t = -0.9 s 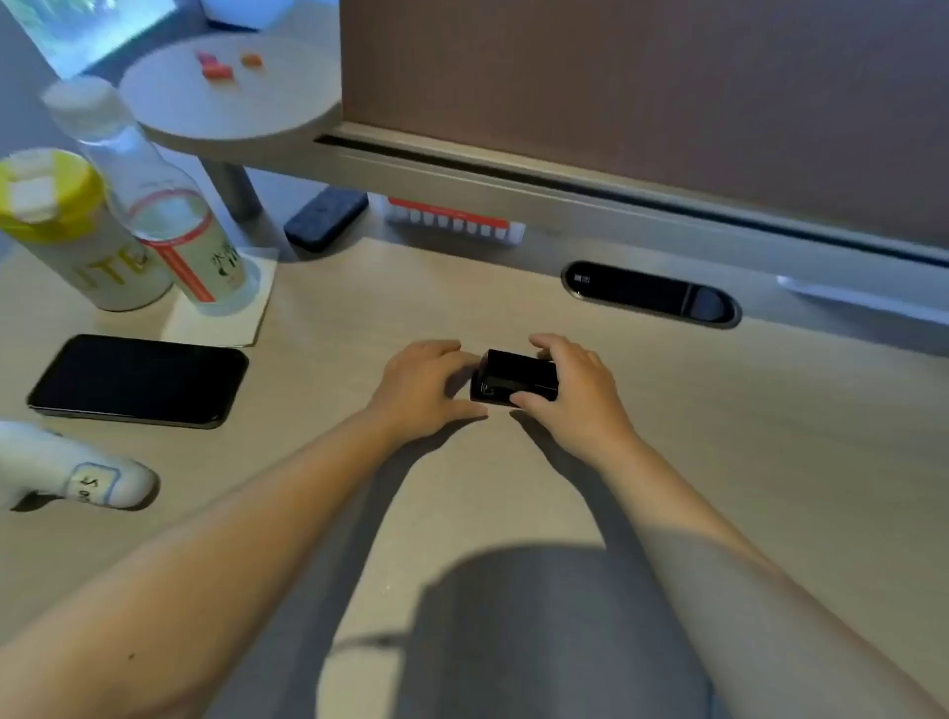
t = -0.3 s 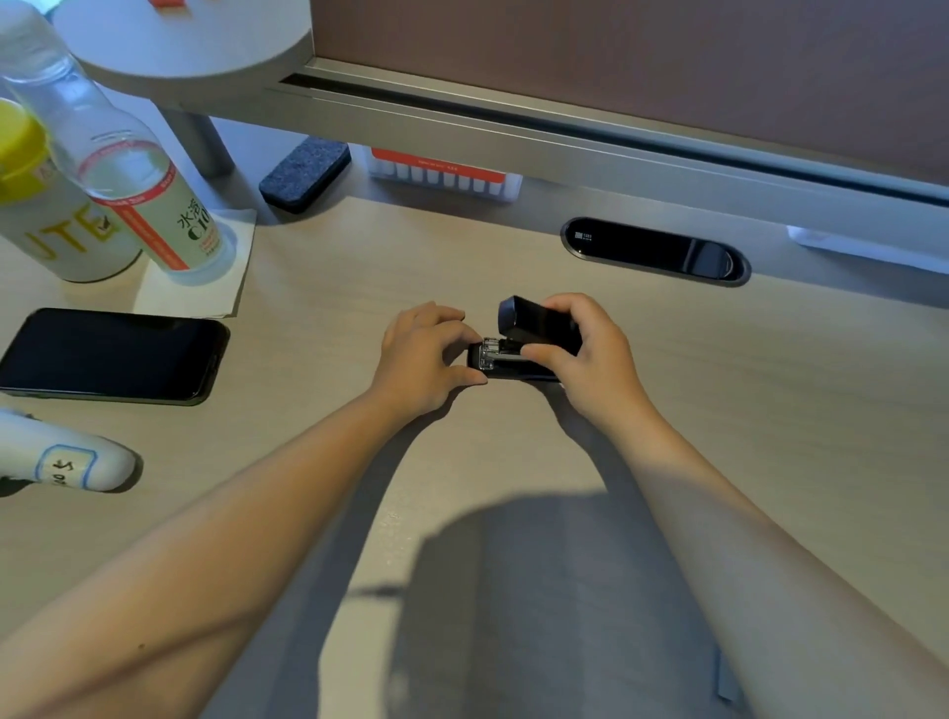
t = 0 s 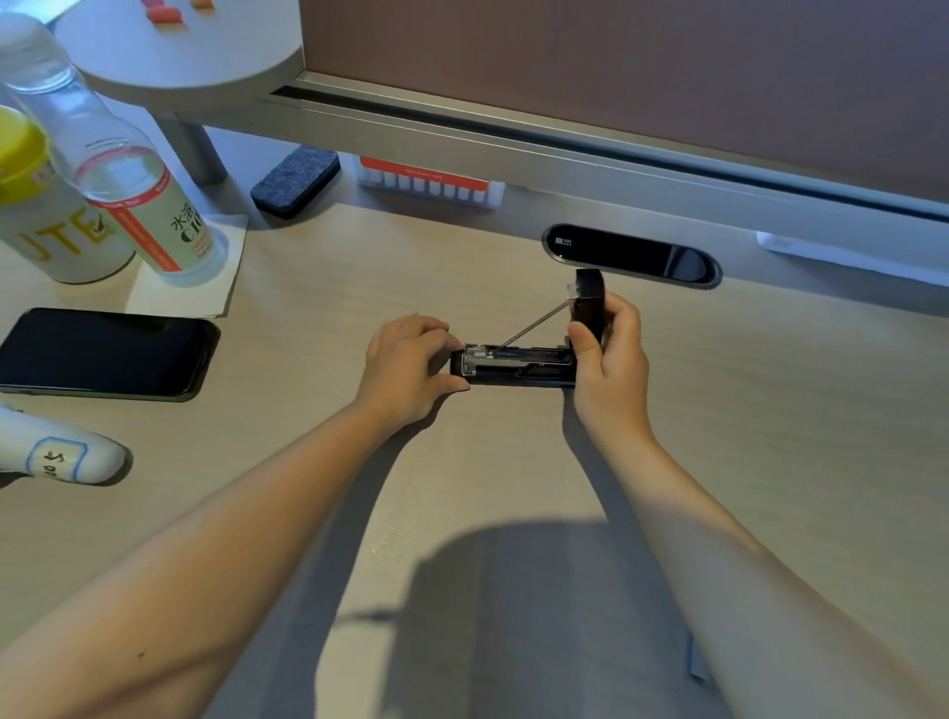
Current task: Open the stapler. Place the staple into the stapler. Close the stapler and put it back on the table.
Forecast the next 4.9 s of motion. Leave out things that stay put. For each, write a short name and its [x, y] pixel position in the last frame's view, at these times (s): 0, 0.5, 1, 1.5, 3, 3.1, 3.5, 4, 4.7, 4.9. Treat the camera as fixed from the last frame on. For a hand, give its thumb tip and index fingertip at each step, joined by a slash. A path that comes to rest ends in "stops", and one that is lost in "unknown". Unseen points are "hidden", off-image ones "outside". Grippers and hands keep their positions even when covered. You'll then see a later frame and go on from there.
black stapler: [531, 360] [568, 390] [607, 472] [608, 531] outside outside outside [539, 682] [551, 718] [545, 718]
silver strip of staples: [697, 660] [697, 660] [697, 660] [689, 658] outside outside outside stops
left hand: [466, 377]/[459, 342] [470, 414]/[458, 376] [520, 484]/[504, 446] [519, 540]/[499, 495] [478, 707]/[481, 640] [479, 706]/[479, 637] [480, 706]/[480, 642] [424, 647]/[425, 581] [435, 658]/[438, 597] [448, 659]/[447, 596]
right hand: [576, 320]/[585, 292] [672, 356]/[655, 346] [662, 557]/[702, 506] [686, 638]/[697, 630] outside/[524, 683] outside/[523, 679] outside/[531, 701] [591, 697]/[627, 651] [668, 708]/[791, 690] [603, 705]/[645, 688]

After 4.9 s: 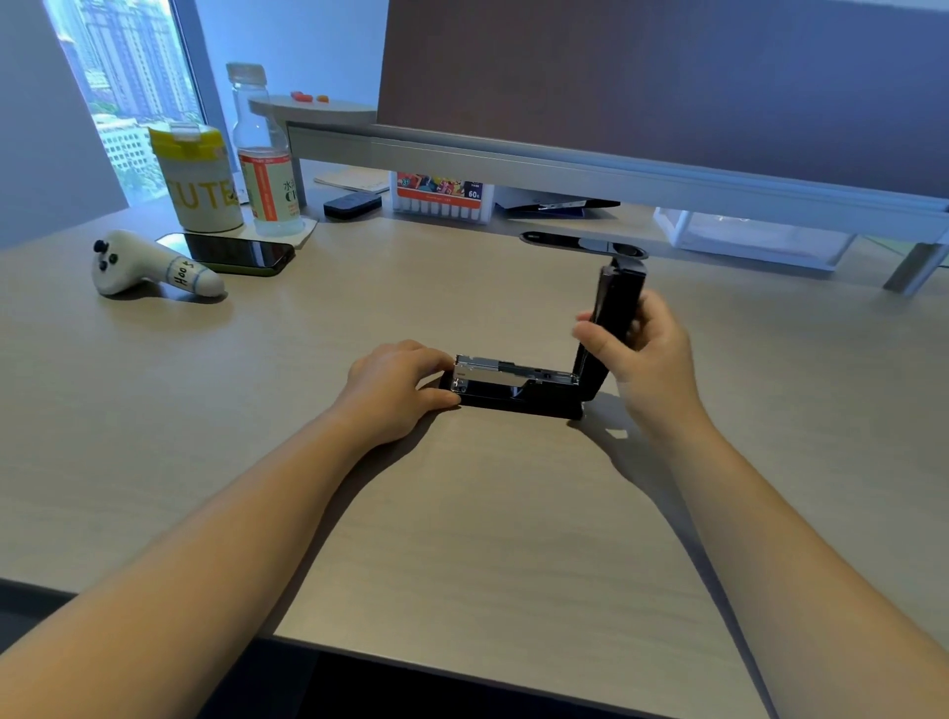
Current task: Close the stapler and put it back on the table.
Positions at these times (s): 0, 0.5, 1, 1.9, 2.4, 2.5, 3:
black stapler: [537, 383] [513, 372] [527, 376] [532, 375] [541, 294] [544, 282] [547, 262]
left hand: [459, 385]/[458, 358] [471, 391]/[466, 361] [489, 327]/[478, 351] [478, 392]/[467, 368] [502, 305]/[493, 291] [507, 294]/[500, 280] [509, 292]/[489, 256]
right hand: [572, 322]/[595, 290] [507, 372]/[504, 316] [540, 404]/[551, 352] [566, 403]/[574, 365] [566, 314]/[584, 291] [567, 303]/[584, 282] [576, 298]/[595, 272]

